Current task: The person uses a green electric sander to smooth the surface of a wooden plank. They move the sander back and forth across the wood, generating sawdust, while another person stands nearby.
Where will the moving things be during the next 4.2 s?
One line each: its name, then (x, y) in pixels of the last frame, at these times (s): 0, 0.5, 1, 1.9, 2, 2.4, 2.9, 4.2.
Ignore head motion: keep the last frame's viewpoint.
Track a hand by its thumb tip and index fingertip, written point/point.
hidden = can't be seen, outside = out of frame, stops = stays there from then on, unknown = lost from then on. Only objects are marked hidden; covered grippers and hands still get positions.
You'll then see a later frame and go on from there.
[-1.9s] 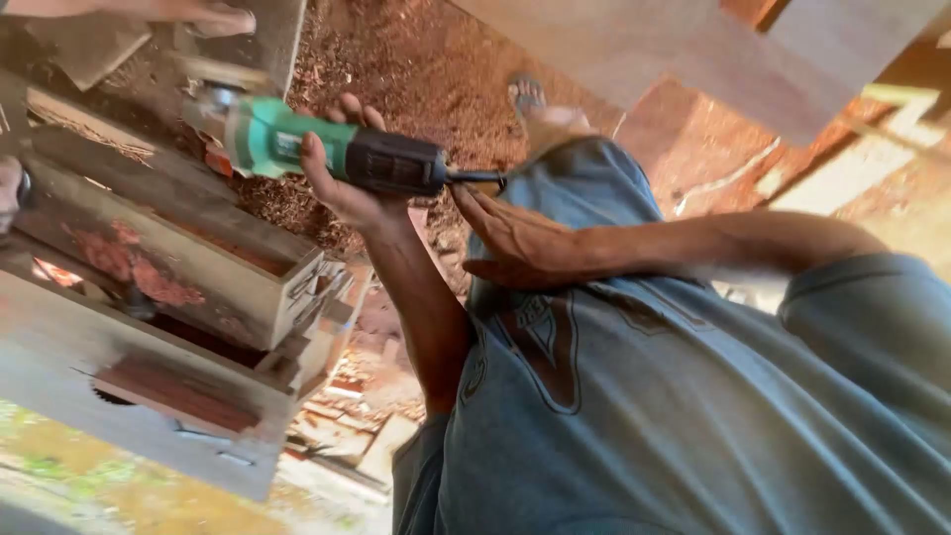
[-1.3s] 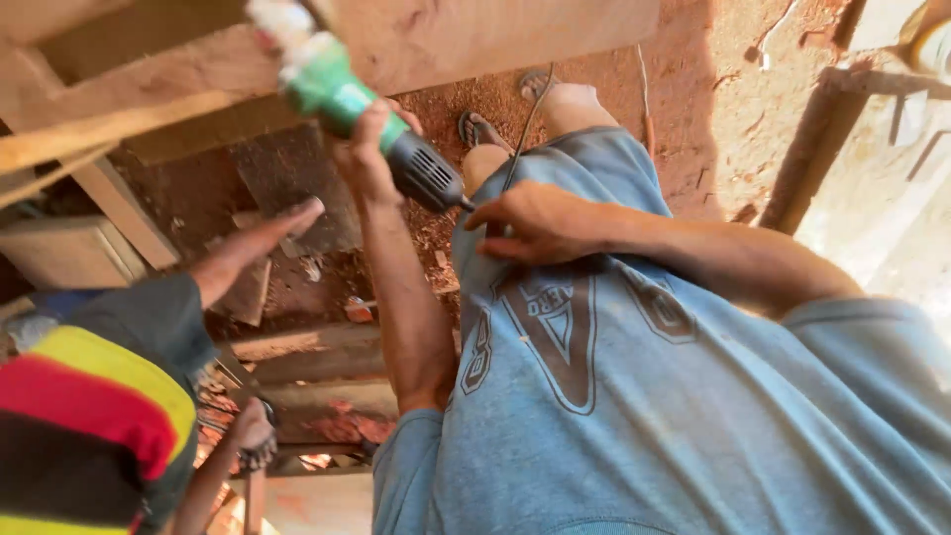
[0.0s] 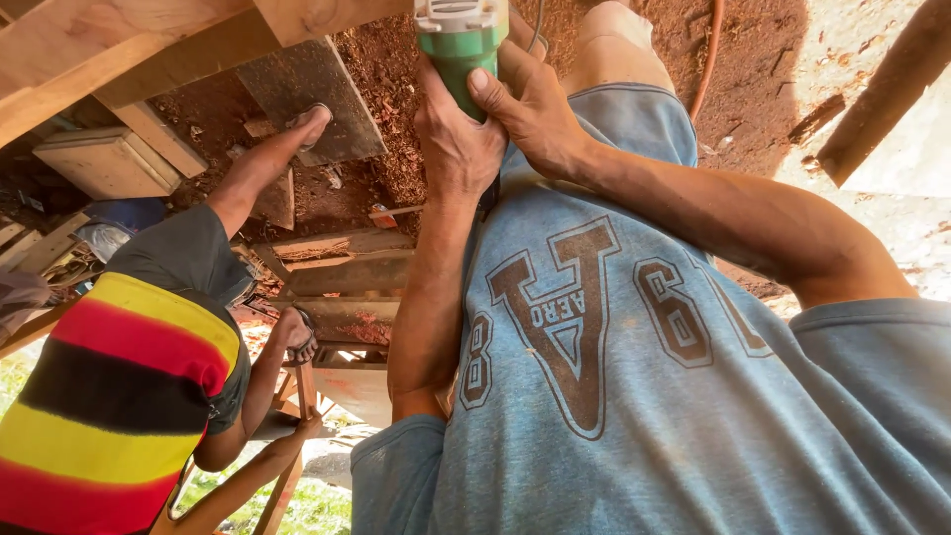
green electric sander: (464, 53) (549, 49) (640, 40) (506, 73) (490, 71) (428, 78) (372, 95) (369, 100)
left hand: (493, 77)/(444, 46) (570, 76)/(509, 30) (651, 62)/(602, 9) (532, 87)/(465, 44) (520, 89)/(448, 47) (462, 96)/(406, 61) (404, 112)/(350, 82) (399, 112)/(361, 91)
right hand: (474, 76)/(458, 75) (566, 71)/(535, 67) (648, 65)/(609, 58) (501, 100)/(482, 68) (484, 103)/(469, 68) (418, 112)/(408, 85) (369, 121)/(385, 120) (357, 123)/(357, 106)

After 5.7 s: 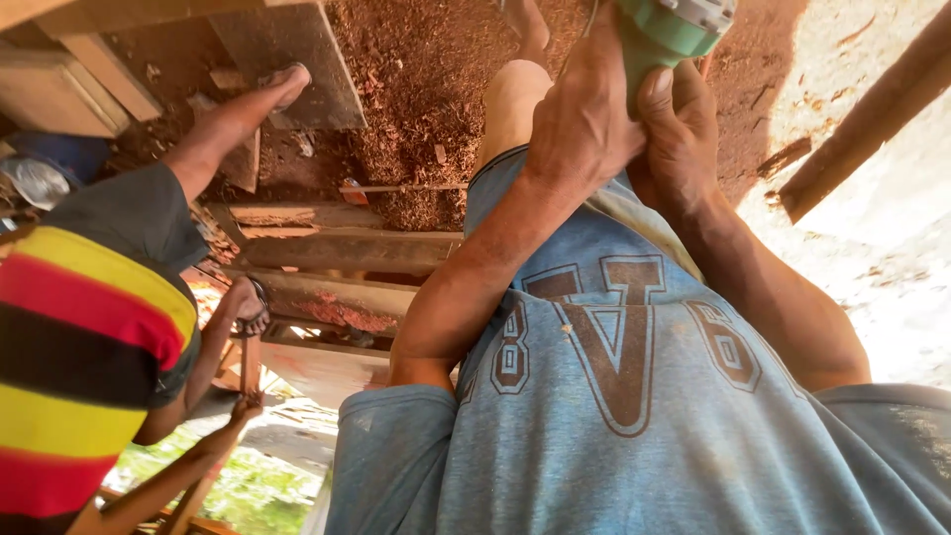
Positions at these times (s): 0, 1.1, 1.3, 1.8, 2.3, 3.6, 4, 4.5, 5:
green electric sander: (661, 39) (353, 60) (324, 62) (270, 26) (379, 1) outside outside outside outside
left hand: (670, 73)/outside (396, 87)/(338, 50) (362, 85)/(307, 50) (309, 44)/(266, 14) (414, 36)/outside (646, 36)/outside (710, 17)/outside outside outside
right hand: (658, 76)/(628, 41) (335, 90)/(353, 82) (307, 89)/(324, 75) (240, 39)/(260, 40) (372, 28)/(370, 21) (675, 8)/outside (709, 2)/outside outside outside

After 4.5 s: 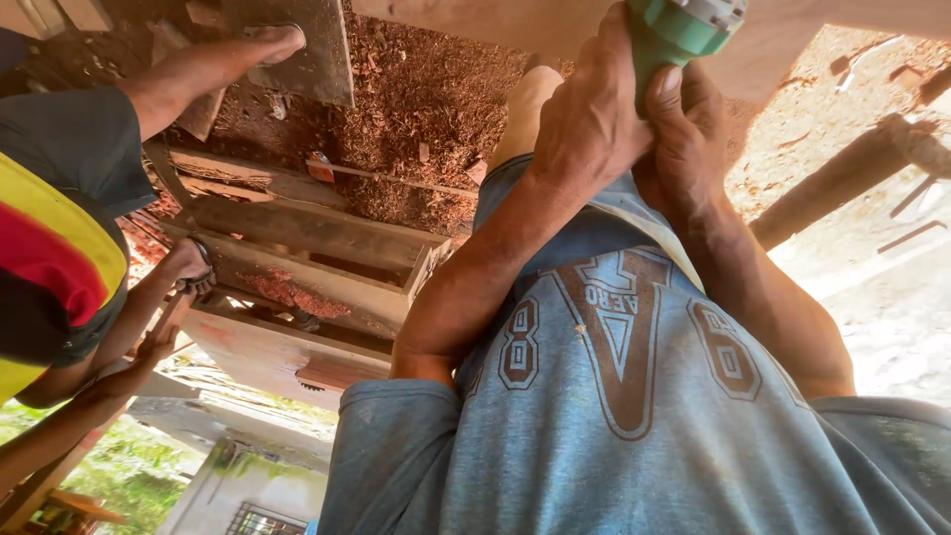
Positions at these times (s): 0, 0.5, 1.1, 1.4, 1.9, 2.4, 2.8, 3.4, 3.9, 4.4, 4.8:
green electric sander: (673, 36) outside outside outside (467, 28) (637, 73) (755, 66) outside outside outside outside
left hand: (669, 86)/(630, 6) (553, 31)/outside (432, 18)/outside (381, 23)/outside (485, 71)/(451, 34) (638, 112)/(597, 65) (751, 113)/(710, 34) (688, 26)/outside outside outside (386, 11)/outside
right hand: (665, 77)/(633, 38) (514, 29)/(495, 2) outside (342, 13)/outside (472, 62)/(457, 57) (656, 112)/(611, 86) (758, 108)/(715, 98) (682, 21)/outside outside outside outside

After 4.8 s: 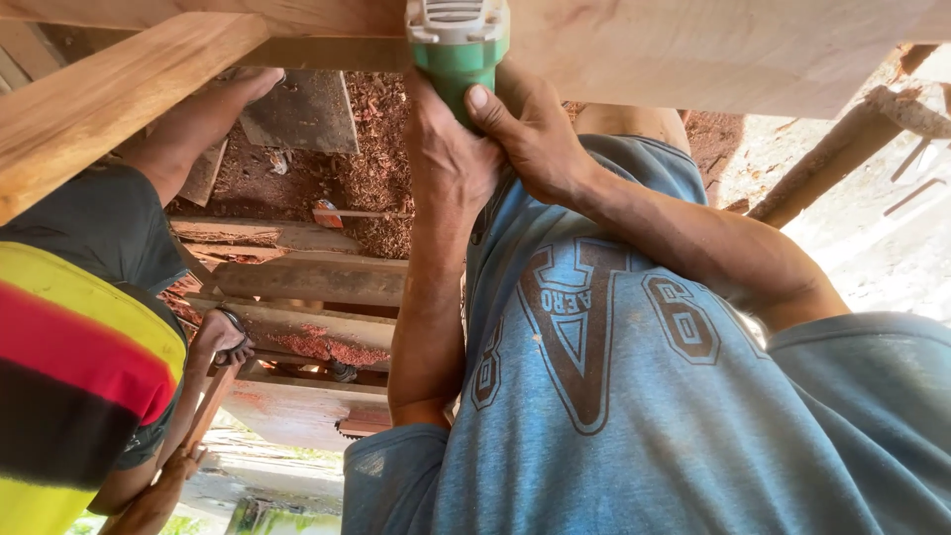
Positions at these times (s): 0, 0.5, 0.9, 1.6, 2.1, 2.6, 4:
green electric sander: (459, 59) (618, 65) (743, 72) (920, 24) outside outside (642, 35)
left hand: (484, 90)/(444, 62) (632, 103)/(582, 78) (742, 111)/(687, 78) (887, 61)/outside (807, 10)/outside outside (656, 84)/(595, 46)
right hand: (473, 92)/(442, 73) (652, 103)/(598, 86) (795, 110)/(717, 91) outside/(901, 9) outside outside (685, 73)/(622, 54)

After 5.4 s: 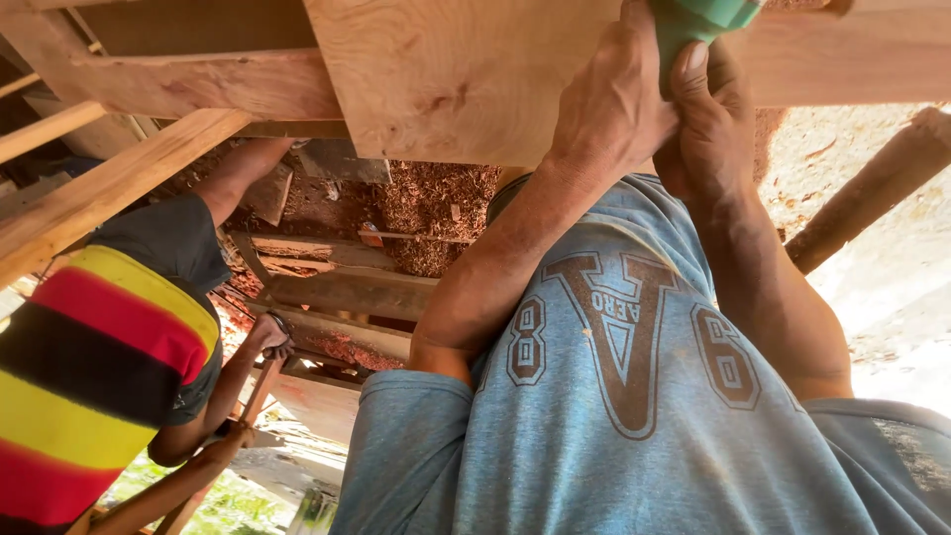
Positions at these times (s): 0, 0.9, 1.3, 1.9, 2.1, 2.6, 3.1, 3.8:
green electric sander: (695, 21) (409, 3) (327, 23) (386, 36) (461, 25) (613, 18) (709, 61) (521, 78)
left hand: (700, 57)/(650, 26) (434, 31)/(403, 2) (372, 57)/(325, 17) (420, 75)/(384, 55) (491, 70)/(444, 32) (624, 66)/(580, 19) (712, 97)/(660, 40) (543, 114)/(498, 81)
right hand: (691, 49)/(658, 9) (390, 28)/(387, 8) (301, 47)/(304, 28) (386, 67)/(381, 58) (469, 61)/(454, 55) (626, 58)/(589, 40) (722, 98)/(669, 69) (522, 112)/(501, 88)

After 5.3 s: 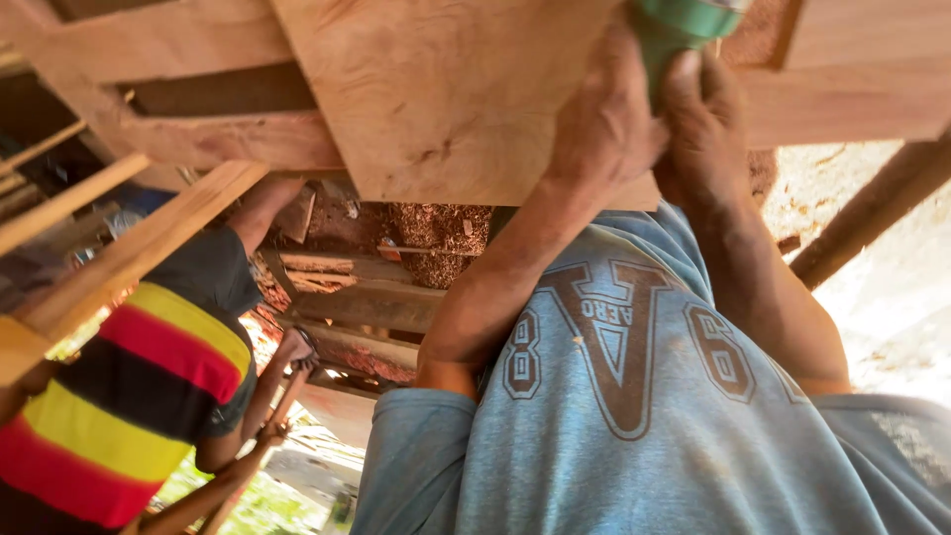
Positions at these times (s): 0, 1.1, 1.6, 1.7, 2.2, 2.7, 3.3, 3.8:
green electric sander: (678, 28) (328, 42) (289, 76) (299, 83) (373, 72) (491, 50) (602, 29) (669, 71)
left hand: (689, 75)/(632, 10) (364, 64)/(324, 37) (315, 92)/(300, 78) (332, 104)/(306, 87) (409, 100)/(373, 78) (517, 84)/(469, 43) (625, 70)/(566, 43) (674, 116)/(624, 46)
right hand: (685, 57)/(642, 42) (315, 63)/(316, 50) (280, 93)/(294, 94) (288, 101)/(304, 102) (372, 96)/(373, 94) (498, 76)/(476, 66) (618, 59)/(576, 41) (665, 107)/(630, 82)

